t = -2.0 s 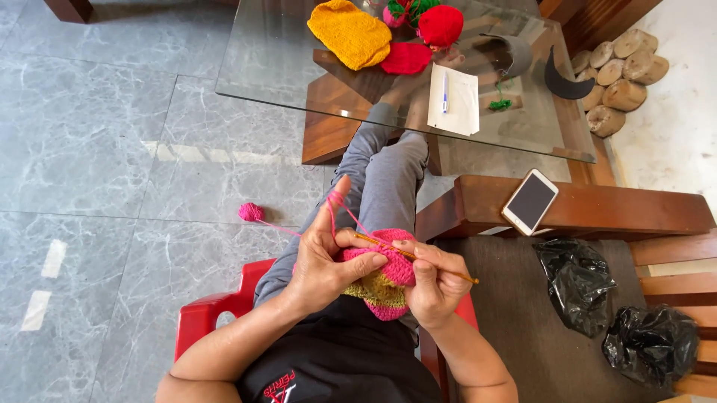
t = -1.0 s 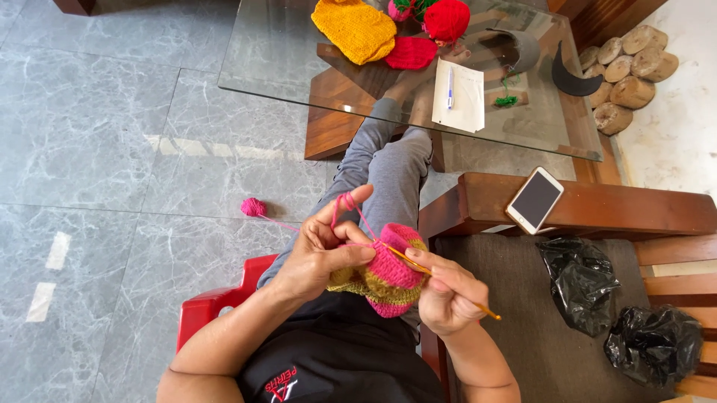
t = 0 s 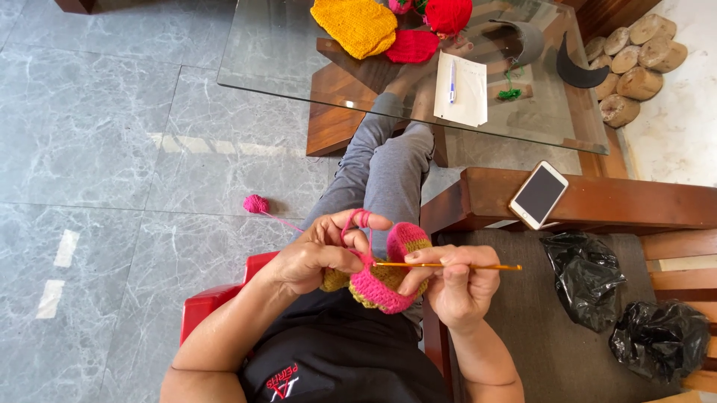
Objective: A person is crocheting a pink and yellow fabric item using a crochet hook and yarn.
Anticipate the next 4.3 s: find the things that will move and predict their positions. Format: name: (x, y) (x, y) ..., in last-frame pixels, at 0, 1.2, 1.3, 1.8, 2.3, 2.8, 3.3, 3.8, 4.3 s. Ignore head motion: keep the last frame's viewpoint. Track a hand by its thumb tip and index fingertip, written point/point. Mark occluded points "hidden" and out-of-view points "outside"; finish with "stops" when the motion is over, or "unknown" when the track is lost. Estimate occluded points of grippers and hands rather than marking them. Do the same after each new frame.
orange crochet hook: (447, 265) (423, 264) (429, 263) (452, 268) (443, 256) (452, 257) (408, 279) (452, 262) (416, 255)
left hand: (363, 266)/(388, 220) (390, 269)/(381, 189) (392, 271)/(384, 191) (385, 260)/(380, 196) (385, 259)/(387, 210) (379, 260)/(386, 220) (385, 253)/(384, 208) (386, 259)/(388, 216) (381, 247)/(359, 184)
right hand: (465, 269)/(452, 263) (402, 246)/(400, 242) (406, 248)/(407, 244) (427, 262)/(409, 248) (424, 251)/(416, 246) (430, 254)/(419, 250) (398, 265)/(383, 262) (432, 258)/(423, 256) (403, 255)/(396, 243)

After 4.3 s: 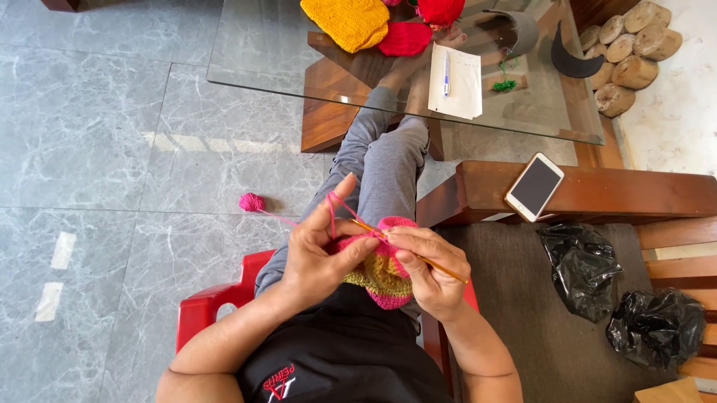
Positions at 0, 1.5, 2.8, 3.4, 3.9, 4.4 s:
pink and yellow crochet piece: (383, 266) (382, 267) (383, 266) (360, 251) (384, 252) (382, 249)
orange crochet hook: (410, 251) (408, 271) (416, 260) (385, 197) (425, 175) (450, 198)
small pink yarn ball: (251, 203) (251, 203) (251, 203) (251, 203) (229, 187) (229, 192)
left hand: (374, 244)/(351, 180) (373, 248)/(367, 190) (378, 260)/(376, 205) (333, 205)/(334, 200) (387, 170)/(372, 175) (408, 191)/(401, 194)
right hand: (397, 251)/(390, 239) (395, 267)/(393, 260) (407, 258)/(401, 255) (380, 264)/(400, 253) (451, 221)/(454, 208) (434, 191)/(424, 183)

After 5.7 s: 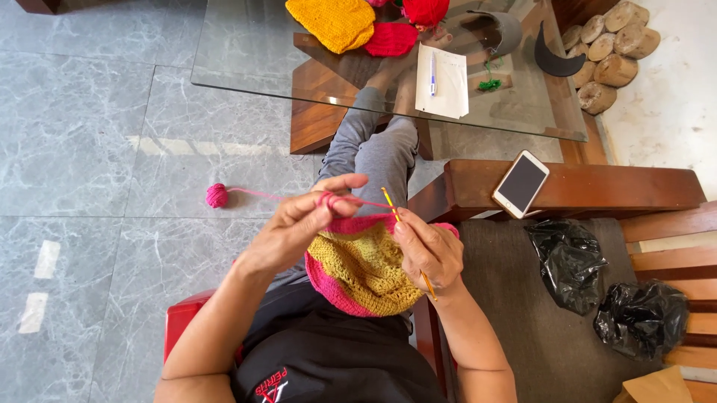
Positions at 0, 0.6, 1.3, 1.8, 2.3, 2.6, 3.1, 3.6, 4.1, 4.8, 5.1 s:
pink and yellow crochet piece: (365, 263) (363, 273) (367, 277) (368, 278) (365, 276) (360, 274) (365, 273) stops
orange crochet hook: (409, 242) (415, 257) (426, 233) (427, 256) (387, 263) (414, 273) (408, 240) (425, 236) (398, 253) (391, 270) (405, 255)
left hand: (329, 210)/(353, 206) (368, 253)/(367, 183) (363, 257)/(365, 192) (363, 252)/(366, 193) (371, 246)/(361, 185) (359, 240)/(356, 194) (372, 249)/(369, 209) (332, 238)/(338, 250) (375, 251)/(356, 189) (378, 255)/(362, 187) (370, 252)/(363, 189)
right hand: (399, 237)/(390, 226) (401, 252)/(394, 252) (422, 228)/(409, 235) (404, 254)/(398, 253) (381, 249)/(370, 245) (389, 267)/(389, 257) (396, 240)/(389, 234) (423, 234)/(414, 236) (381, 247)/(378, 241) (383, 263)/(377, 259) (389, 257)/(382, 250)

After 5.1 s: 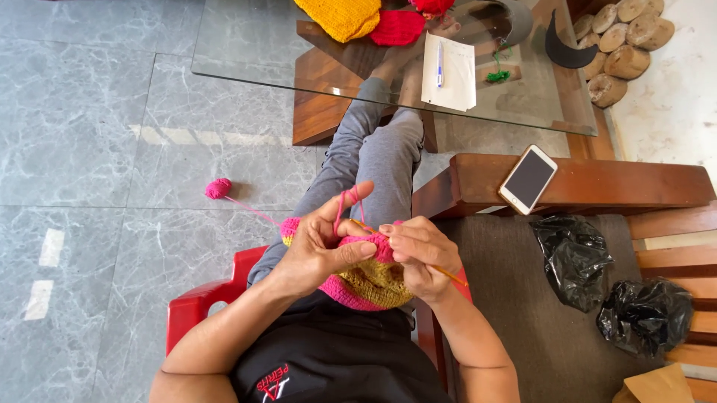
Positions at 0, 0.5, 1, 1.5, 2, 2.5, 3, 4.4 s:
orange crochet hook: (410, 253) (442, 254) (405, 249) (444, 247) (411, 265) (409, 261) (431, 278) (424, 289)
small pink yarn ball: (218, 188) (218, 188) (218, 188) (218, 188) (203, 187) stops
left hand: (375, 249)/(367, 185) (371, 245)/(368, 195) (381, 253)/(375, 193) (351, 217)/(327, 225) (378, 252)/(338, 169) (376, 253)/(350, 169) (356, 250)/(364, 184) (354, 262)/(371, 211)
right hand: (393, 254)/(387, 247) (432, 253)/(421, 245) (396, 259)/(392, 244) (457, 245)/(444, 246) (407, 270)/(403, 265) (404, 267)/(400, 259) (433, 284)/(424, 273) (419, 298)/(412, 291)

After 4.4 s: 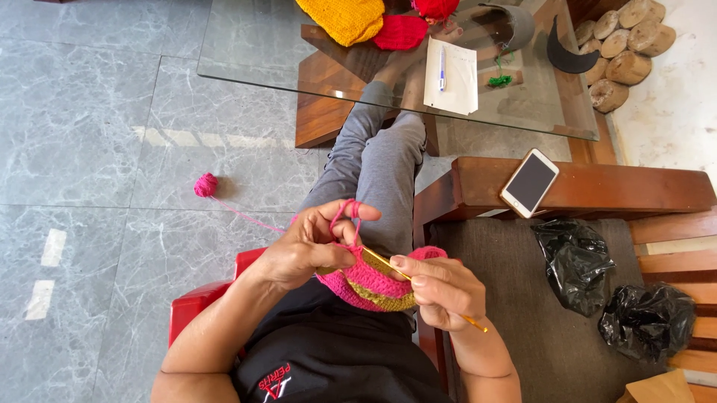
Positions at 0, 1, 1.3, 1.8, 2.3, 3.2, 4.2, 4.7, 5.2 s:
orange crochet hook: (426, 288) (409, 248) (425, 242) (437, 252) (394, 259) (436, 235) (393, 253) (441, 277) (396, 260)
left hand: (356, 261)/(373, 211) (375, 246)/(373, 185) (370, 251)/(376, 194) (366, 249)/(373, 205) (370, 247)/(370, 203) (366, 239)/(362, 220) (382, 259)/(345, 170) (362, 247)/(363, 189) (383, 264)/(372, 189)
right hand: (421, 297)/(414, 290) (406, 252)/(396, 247) (435, 244)/(422, 241) (438, 250)/(426, 248) (388, 270)/(385, 256) (446, 231)/(432, 234) (385, 263)/(384, 256) (446, 285)/(430, 272) (391, 270)/(389, 262)

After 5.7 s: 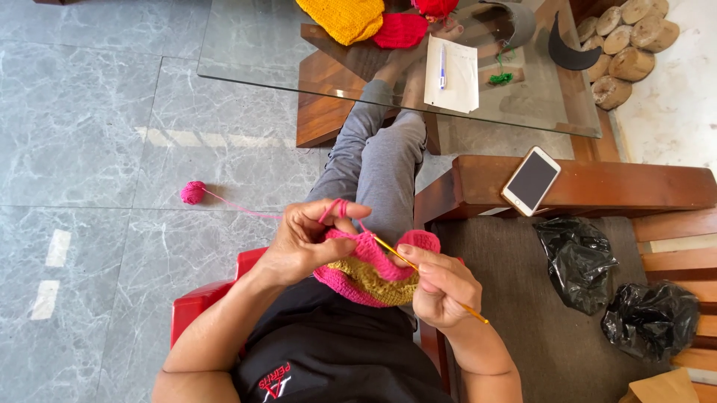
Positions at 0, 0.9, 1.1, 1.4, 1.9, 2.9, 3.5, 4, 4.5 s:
orange crochet hook: (430, 279) (424, 255) (408, 259) (434, 236) (411, 250) (401, 282) (446, 262) (428, 244) (424, 249)
left hand: (359, 247)/(366, 211) (379, 254)/(379, 222) (381, 250)/(378, 216) (339, 230)/(342, 233) (382, 255)/(363, 174) (374, 241)/(364, 187) (367, 243)/(366, 215) (372, 259)/(376, 238) (331, 253)/(370, 207)
right hand: (430, 285)/(426, 272) (428, 256)/(415, 250) (405, 258)/(395, 253) (444, 231)/(428, 234) (402, 251)/(399, 241) (391, 275)/(389, 270) (449, 257)/(435, 256) (443, 234)/(423, 238) (437, 240)/(419, 243)

